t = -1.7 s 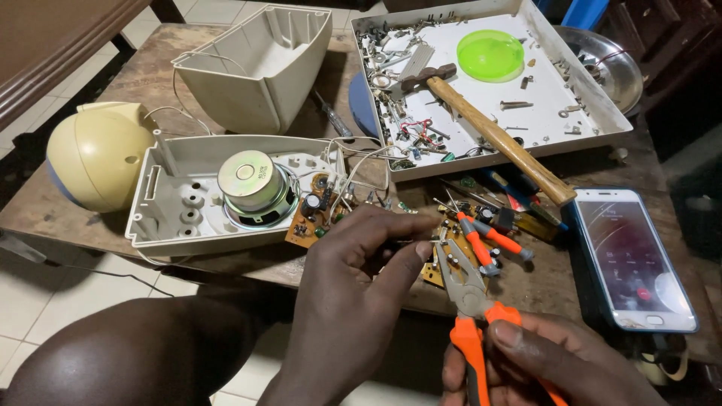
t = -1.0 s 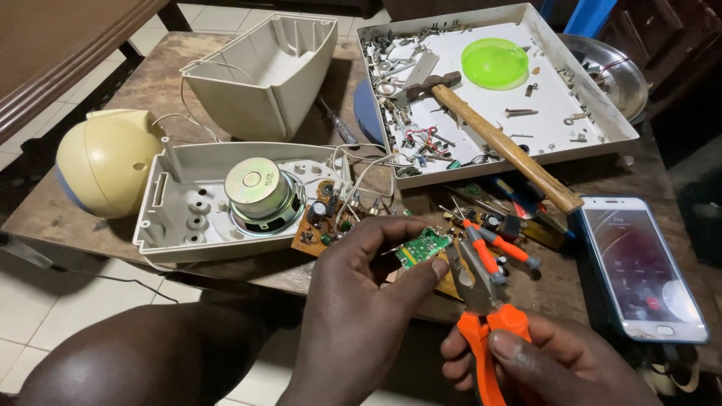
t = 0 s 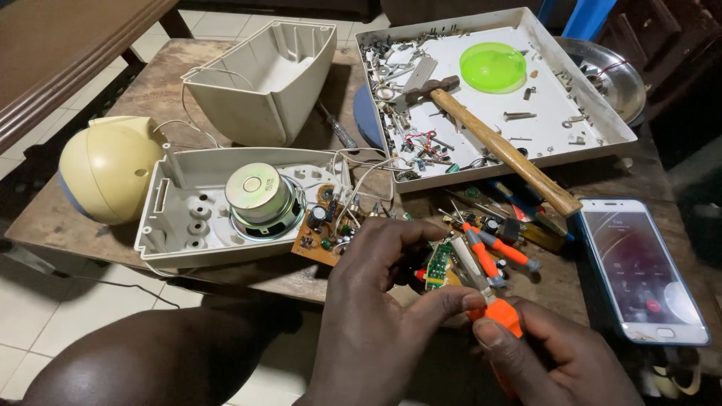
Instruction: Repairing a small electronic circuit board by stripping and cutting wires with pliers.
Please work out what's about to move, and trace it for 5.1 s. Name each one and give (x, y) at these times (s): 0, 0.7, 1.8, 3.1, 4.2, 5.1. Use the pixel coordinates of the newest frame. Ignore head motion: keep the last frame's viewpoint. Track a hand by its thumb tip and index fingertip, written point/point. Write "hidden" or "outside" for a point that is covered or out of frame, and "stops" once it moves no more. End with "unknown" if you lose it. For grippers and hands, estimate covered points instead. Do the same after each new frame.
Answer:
left hand: (473, 294)/(446, 234) (448, 261)/(445, 235) (464, 279)/(438, 243) (455, 277)/(436, 256) (421, 247)/(446, 236) (429, 255)/(447, 232)
right hand: (483, 327)/(467, 315) (484, 321)/(469, 309) (476, 328)/(470, 293) (465, 325)/(478, 313) (477, 333)/(472, 302) (487, 328)/(483, 309)

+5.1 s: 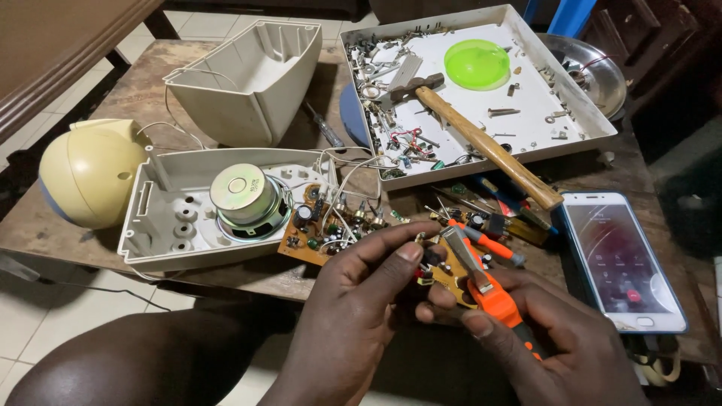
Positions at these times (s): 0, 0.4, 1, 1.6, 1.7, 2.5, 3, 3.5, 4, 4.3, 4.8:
orange-handled pliers: (491, 298) (490, 298) (484, 286) (472, 298) (470, 298) (479, 302) (483, 296) (469, 271) (420, 236) (412, 219) (407, 233)
small green circuit board: (423, 255) (413, 259) (406, 252) (406, 245) (408, 245) (412, 262) (418, 239) (381, 228) (373, 218) (375, 222) (409, 233)
left hand: (417, 249)/(435, 227) (409, 244)/(436, 238) (398, 241)/(410, 238) (394, 232)/(415, 234) (399, 233)/(420, 233) (397, 237)/(425, 247) (420, 244)/(423, 227) (402, 233)/(390, 213) (382, 223)/(377, 203) (390, 230)/(379, 207) (415, 242)/(416, 224)
right hand: (476, 321)/(473, 302) (475, 323)/(471, 300) (477, 315)/(458, 289) (464, 320)/(450, 295) (461, 322)/(448, 295) (466, 322)/(459, 293) (481, 311)/(455, 298) (462, 295)/(478, 287) (417, 268)/(437, 250) (404, 255)/(415, 230) (442, 246)/(438, 225)

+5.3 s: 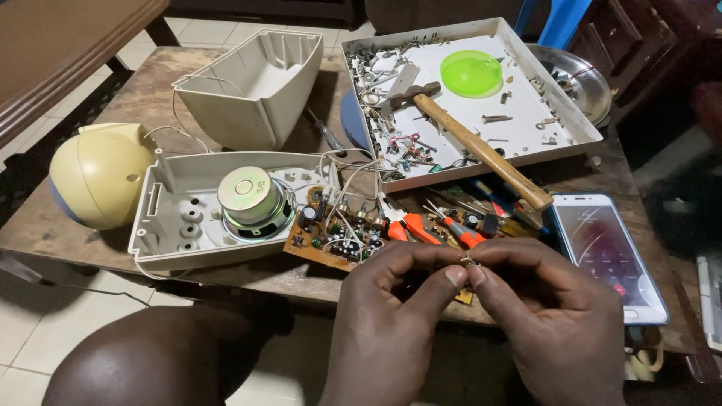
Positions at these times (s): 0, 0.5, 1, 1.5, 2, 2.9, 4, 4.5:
small green circuit board: (467, 263) (468, 275) (471, 292) (481, 284) (454, 277) (469, 270) (398, 212) (386, 223)
left hand: (463, 269)/(469, 262) (457, 274)/(469, 269) (465, 283)/(475, 281) (473, 285)/(484, 278) (444, 259)/(457, 271) (463, 268)/(467, 273) (396, 220)/(382, 179) (383, 225)/(385, 211)
right hand: (472, 271)/(475, 261) (477, 283)/(474, 277) (482, 294)/(479, 297) (488, 287)/(481, 290) (502, 282)/(492, 269) (480, 282)/(476, 271) (437, 278)/(448, 249) (451, 256)/(450, 245)

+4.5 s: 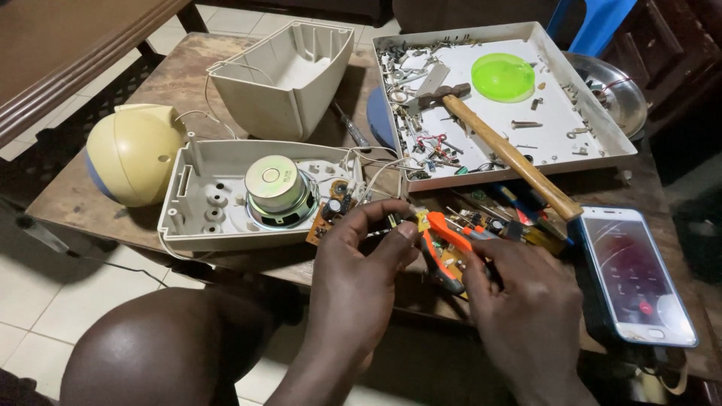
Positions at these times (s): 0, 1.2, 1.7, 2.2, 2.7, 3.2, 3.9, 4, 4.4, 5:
orange-handled pliers: (440, 235) (504, 287) (512, 288) (508, 292) (497, 303) (493, 310) (476, 317) (474, 318) (473, 315) (460, 321)
small green circuit board: (415, 222) (501, 252) (435, 218) (443, 223) (441, 229) (450, 230) hidden hidden hidden hidden
left hand: (412, 224)/(415, 210) (482, 257)/(503, 224) (433, 232)/(463, 199) (448, 238)/(458, 193) (438, 240)/(443, 195) (444, 225)/(454, 206) (457, 235)/(473, 220) (461, 236)/(476, 224) (444, 229)/(461, 221) (458, 245)/(464, 229)
right hand: (475, 261)/(475, 250) (517, 298)/(478, 292) (499, 308)/(500, 293) (497, 308)/(504, 286) (479, 315)/(498, 287) (478, 315)/(490, 287) (468, 336)/(470, 305) (468, 336)/(468, 309) (461, 336)/(467, 305) (455, 342)/(482, 340)

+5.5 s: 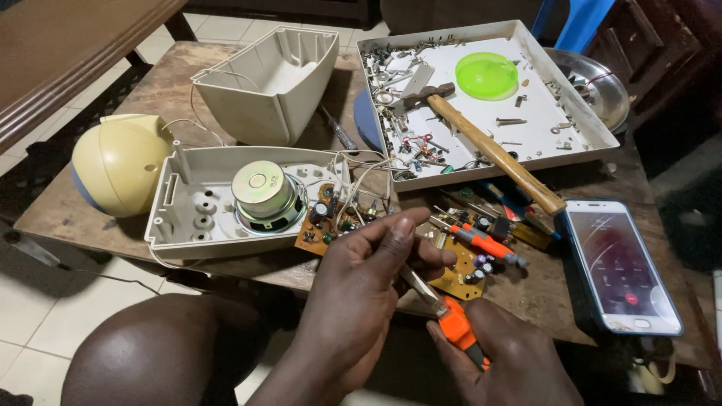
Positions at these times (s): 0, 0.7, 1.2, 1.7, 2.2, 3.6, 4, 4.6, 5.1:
orange-handled pliers: (453, 321) (453, 328) (456, 324) (454, 324) (459, 326) (473, 316) (472, 299) (459, 298) (460, 309)
small green circuit board: hidden (396, 270) (400, 268) (402, 270) (403, 272) (416, 257) (407, 237) (401, 238) (420, 241)
left hand: (408, 222)/(428, 211) (390, 216)/(435, 220) (401, 216)/(440, 217) (430, 239)/(444, 231) (403, 220)/(446, 228) (413, 227)/(421, 250) (395, 221)/(406, 208) (388, 218)/(387, 218) (408, 230)/(427, 214)
right hand: (439, 331)/(467, 340) (435, 344)/(473, 354) (440, 353)/(440, 323) (441, 341)/(459, 331) (442, 341)/(472, 343) (470, 312)/(476, 300) (466, 316)/(450, 298) (468, 314)/(425, 307) (468, 326)/(434, 323)

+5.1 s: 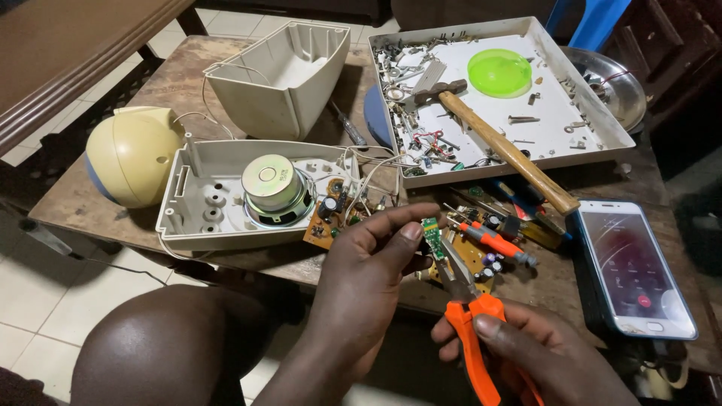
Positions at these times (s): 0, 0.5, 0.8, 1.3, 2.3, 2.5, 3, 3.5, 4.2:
orange-handled pliers: (474, 309) (483, 313) (484, 315) (483, 313) (424, 224) (414, 218) (418, 223) (418, 223) (433, 229)
small green circuit board: (433, 239) (437, 239) (435, 236) (441, 241) (382, 193) (385, 186) (419, 216) (478, 243) (402, 197)
left hand: (421, 228)/(441, 212) (435, 234)/(444, 213) (435, 232)/(441, 215) (433, 229)/(434, 216) (373, 194)/(374, 181) (370, 191)/(375, 178) (408, 218)/(415, 203) (483, 253)/(485, 234) (418, 215)/(411, 180)
right hand: (479, 326)/(443, 322) (472, 322)/(461, 346) (465, 325)/(468, 349) (479, 329)/(447, 319) (425, 263)/(436, 249) (437, 257)/(428, 237) (444, 256)/(447, 233) (486, 260)/(483, 261) (453, 271)/(452, 256)

